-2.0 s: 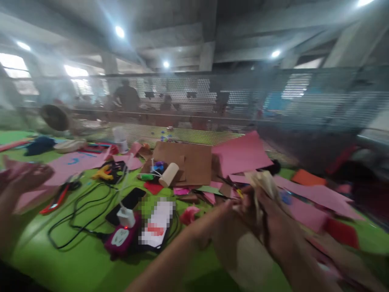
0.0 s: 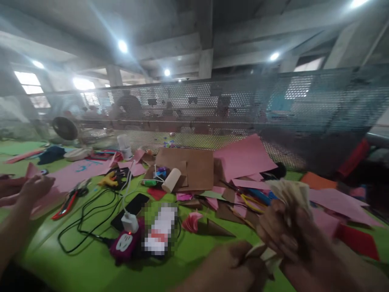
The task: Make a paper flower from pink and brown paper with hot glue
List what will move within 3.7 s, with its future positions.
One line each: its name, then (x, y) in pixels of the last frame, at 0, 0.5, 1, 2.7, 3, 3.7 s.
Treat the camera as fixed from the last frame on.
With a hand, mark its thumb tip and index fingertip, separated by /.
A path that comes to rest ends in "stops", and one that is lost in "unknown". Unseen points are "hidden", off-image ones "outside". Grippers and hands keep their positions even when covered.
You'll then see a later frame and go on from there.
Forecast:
crumpled beige tissue piece: (287, 207) hidden hidden hidden (342, 243) (235, 211)
flat beige tissue sheet: hidden hidden (201, 249) (204, 193) (201, 191) (195, 188)

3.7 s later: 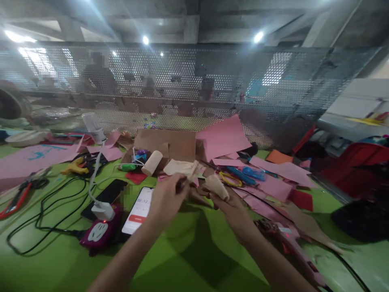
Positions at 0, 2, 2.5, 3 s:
brown paper cone: (198, 197) (189, 188) (190, 191) (192, 192)
crumpled beige tissue piece: (216, 187) (203, 194) (213, 205) (211, 201)
beige tissue strip: (191, 174) (172, 188) stops
left hand: (188, 187)/(188, 184) (204, 196)/(199, 192) (205, 200)/(199, 192) (206, 202)/(201, 197)
right hand: (208, 193)/(204, 192) (213, 196)/(211, 185) (216, 198)/(206, 192) (215, 194)/(206, 190)

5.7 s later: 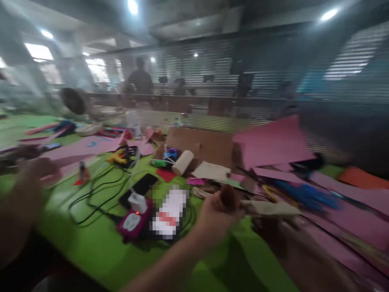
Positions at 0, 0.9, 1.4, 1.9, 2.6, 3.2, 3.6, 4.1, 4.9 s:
brown paper cone: (227, 199) (241, 222) (247, 229) (254, 235) (241, 219) (240, 220) (245, 227) (245, 229) (202, 180)
crumpled beige tissue piece: (269, 209) (289, 247) (280, 259) (269, 246) (249, 209) hidden hidden hidden hidden
beige tissue strip: (202, 193) (202, 193) (202, 193) (202, 193) (202, 193) (202, 193) (202, 193) (202, 193) (219, 198)
left hand: (252, 213)/(241, 209) (242, 229)/(245, 227) (253, 246)/(248, 237) (258, 249)/(251, 237) (261, 238)/(252, 221) (258, 239)/(256, 224) (259, 245)/(262, 225) (255, 245)/(255, 228) (220, 181)/(212, 185)
right hand: (256, 215)/(252, 204) (276, 242)/(269, 233) (274, 252)/(256, 243) (250, 248)/(244, 214) (253, 241)/(245, 221) (255, 244)/(245, 224) (260, 257)/(244, 240) (261, 255)/(243, 239) (231, 202)/(223, 197)

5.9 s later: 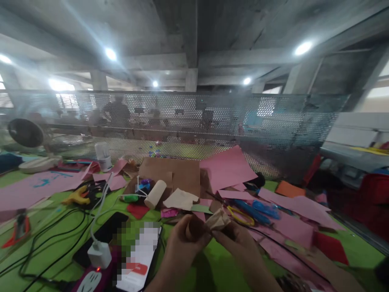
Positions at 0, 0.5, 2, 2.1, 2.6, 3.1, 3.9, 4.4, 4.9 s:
brown paper cone: (194, 229) (188, 222) (181, 219) (181, 219) (196, 233) (194, 235) (196, 235) (194, 234) (196, 236)
beige tissue strip: (218, 220) (208, 222) (209, 231) (209, 226) (211, 226) (201, 234) (204, 227) (205, 238) (209, 244)
left hand: (208, 234)/(202, 229) (203, 224)/(198, 222) (200, 227)/(192, 225) (199, 225)/(192, 223) (200, 235)/(201, 231) (203, 244)/(203, 233) (207, 244)/(203, 234) (205, 248)/(203, 237) unknown
right hand: (210, 228)/(208, 226) (214, 227)/(208, 221) (222, 222)/(212, 216) (210, 230)/(207, 217) (221, 234)/(217, 233) (206, 253)/(199, 243) (212, 237)/(204, 233) (203, 246)/(208, 253) (204, 246)/(201, 252)

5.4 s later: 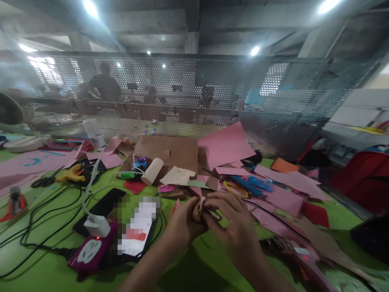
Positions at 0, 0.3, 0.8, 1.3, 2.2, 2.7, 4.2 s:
brown paper cone: (197, 212) (195, 210) (190, 201) (195, 208) (193, 207) (192, 209) (194, 211)
beige tissue strip: (207, 209) (202, 207) (195, 204) hidden hidden hidden hidden
left hand: (210, 225)/(207, 213) (210, 222)/(209, 207) (208, 210)/(198, 203) (203, 222)/(203, 209) (206, 220)/(202, 208) (215, 226)/(207, 208) (218, 231)/(210, 208)
right hand: (209, 211)/(207, 210) (197, 222)/(195, 218) (208, 216)/(200, 202) (201, 226)/(193, 216) (203, 225)/(192, 208) (206, 226)/(192, 211) (202, 230)/(193, 210)

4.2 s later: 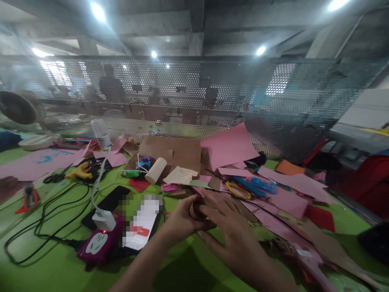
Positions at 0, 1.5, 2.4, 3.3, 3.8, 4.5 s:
brown paper cone: (196, 209) (161, 176) (191, 198) (169, 185) (180, 191) (185, 196)
flat beige tissue sheet: (181, 175) (181, 174) (208, 216) (201, 206) (207, 203) (208, 218)
left hand: (220, 229)/(212, 207) (176, 176)/(171, 178) (203, 208)/(199, 201) (187, 190)/(181, 187) (197, 198)/(191, 198) (200, 202)/(195, 201)
right hand: (204, 228)/(195, 208) (193, 179)/(187, 177) (213, 213)/(202, 200) (212, 220)/(206, 215) (217, 202)/(213, 202) (208, 205)/(212, 204)

